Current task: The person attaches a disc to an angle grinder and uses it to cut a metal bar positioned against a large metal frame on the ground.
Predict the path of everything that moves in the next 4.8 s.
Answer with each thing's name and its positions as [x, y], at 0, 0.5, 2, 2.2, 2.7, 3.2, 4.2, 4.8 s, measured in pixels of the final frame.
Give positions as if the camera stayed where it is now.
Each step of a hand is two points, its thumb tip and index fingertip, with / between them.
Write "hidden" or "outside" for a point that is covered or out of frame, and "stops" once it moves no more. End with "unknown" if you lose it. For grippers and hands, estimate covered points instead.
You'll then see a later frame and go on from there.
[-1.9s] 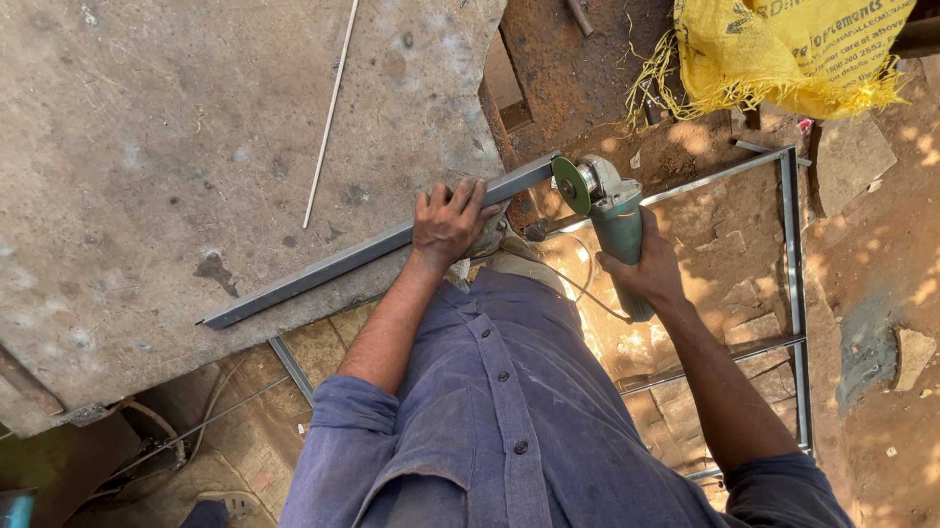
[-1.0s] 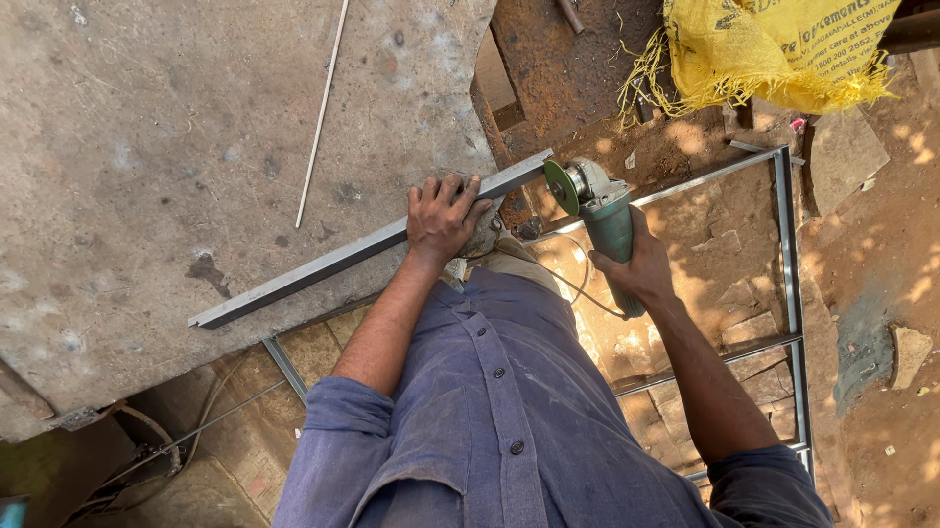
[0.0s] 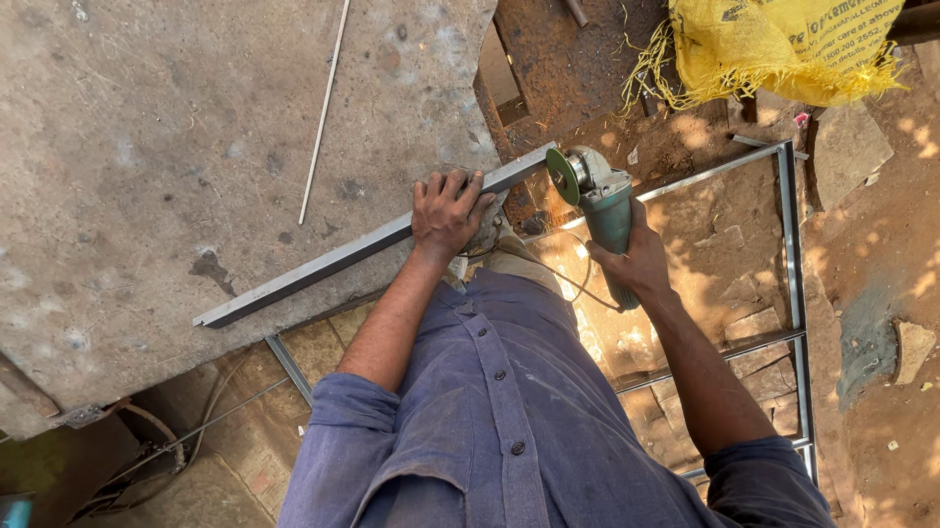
green angle grinder: [605, 216] [606, 215] [601, 218] [600, 218] [609, 244] [621, 221] [593, 191] [595, 190]
left hand: [491, 201]/[477, 178] [493, 200]/[478, 179] [491, 197]/[477, 176] [490, 197]/[476, 176] [491, 195]/[476, 167] [460, 209]/[443, 182] stops
right hand: [591, 250]/[630, 200] [589, 247]/[633, 194] [586, 248]/[627, 196] [585, 250]/[627, 197] [601, 254]/[618, 232] [613, 252]/[627, 201] [573, 231]/[627, 184] [570, 223]/[624, 180]

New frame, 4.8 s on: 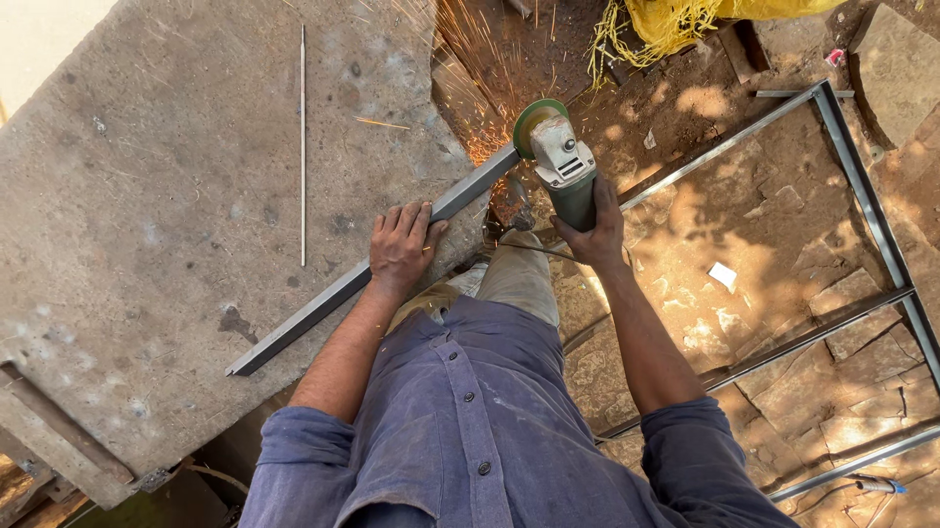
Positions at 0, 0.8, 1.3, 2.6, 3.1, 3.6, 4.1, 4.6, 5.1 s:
green angle grinder: [568, 182] [555, 170] [585, 186] [601, 201] [601, 201] [658, 209] [618, 207] [611, 209] [619, 225]
left hand: [444, 225]/[426, 204] [444, 225]/[426, 205] [445, 223]/[426, 206] [455, 234]/[435, 219] [458, 237]/[440, 219] [461, 237]/[440, 218] [460, 235]/[439, 219] [458, 232]/[438, 210] [454, 219]/[437, 197]
right hand: [553, 219]/[593, 166] [543, 211]/[583, 155] [566, 232]/[611, 175] [596, 213]/[599, 181] [595, 221]/[595, 189] [661, 227]/[650, 196] [596, 234]/[623, 191] [599, 227]/[614, 193] [629, 206]/[610, 193]

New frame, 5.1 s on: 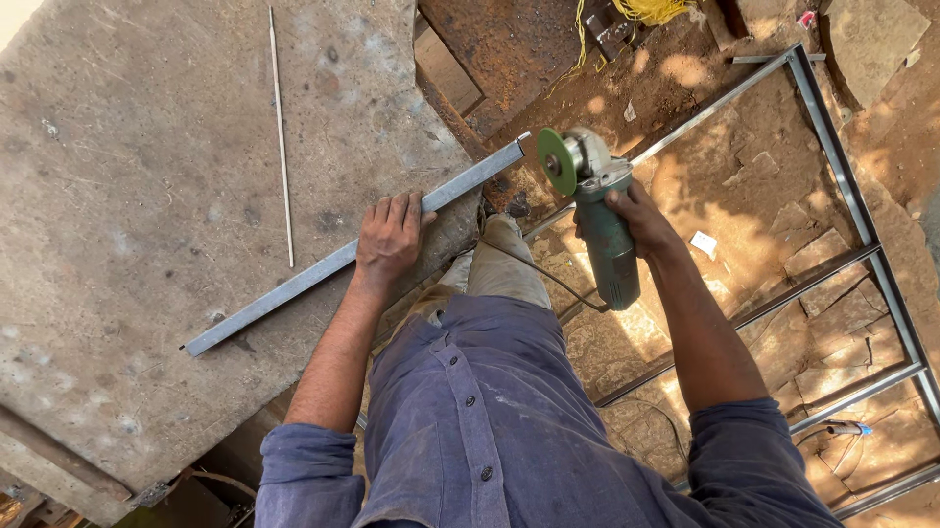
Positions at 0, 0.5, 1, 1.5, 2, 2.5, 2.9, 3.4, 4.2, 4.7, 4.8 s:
green angle grinder: [601, 213] [591, 208] [591, 206] [588, 202] [615, 203] [612, 195] [601, 155] [598, 136] [555, 145] [540, 142] [539, 144]
grey metal angle bar: [355, 249] [353, 250] [354, 252] [355, 254] [358, 255] [84, 265] [249, 294] [342, 269] [327, 280] [338, 277] [339, 276]
left hand: [432, 214]/[414, 192] [434, 215]/[414, 193] [435, 215]/[416, 193] [435, 216]/[415, 195] [431, 215]/[417, 195] outside [161, 356]/[176, 327] [289, 329]/[299, 339] [410, 212]/[392, 206] [416, 209]/[401, 209] [415, 209]/[400, 210]
right hand: [611, 193]/[591, 180] [590, 190]/[586, 181] [585, 192]/[583, 177] [584, 186]/[588, 171] [650, 187]/[595, 178] [653, 166]/[594, 173] [632, 122]/[585, 136] [605, 129]/[580, 124] [541, 171]/[571, 82] [546, 169]/[535, 101] [545, 168]/[532, 104]

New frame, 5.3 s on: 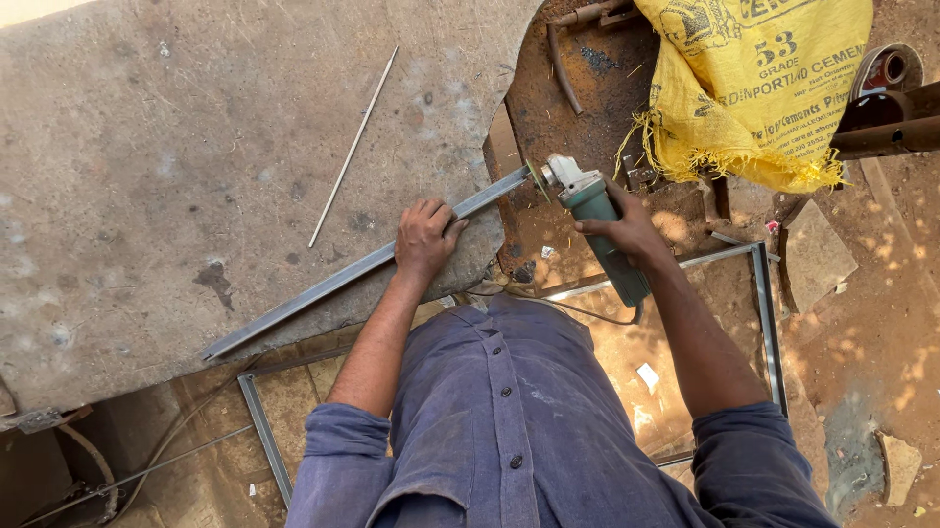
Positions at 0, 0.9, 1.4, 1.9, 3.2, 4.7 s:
left hand: [465, 223]/[451, 221] [465, 212]/[455, 197] stops
right hand: [578, 228]/[601, 174] [576, 234]/[594, 196] [573, 228]/[595, 188] [574, 228]/[594, 189] [565, 220]/[589, 178] [569, 230]/[595, 185]

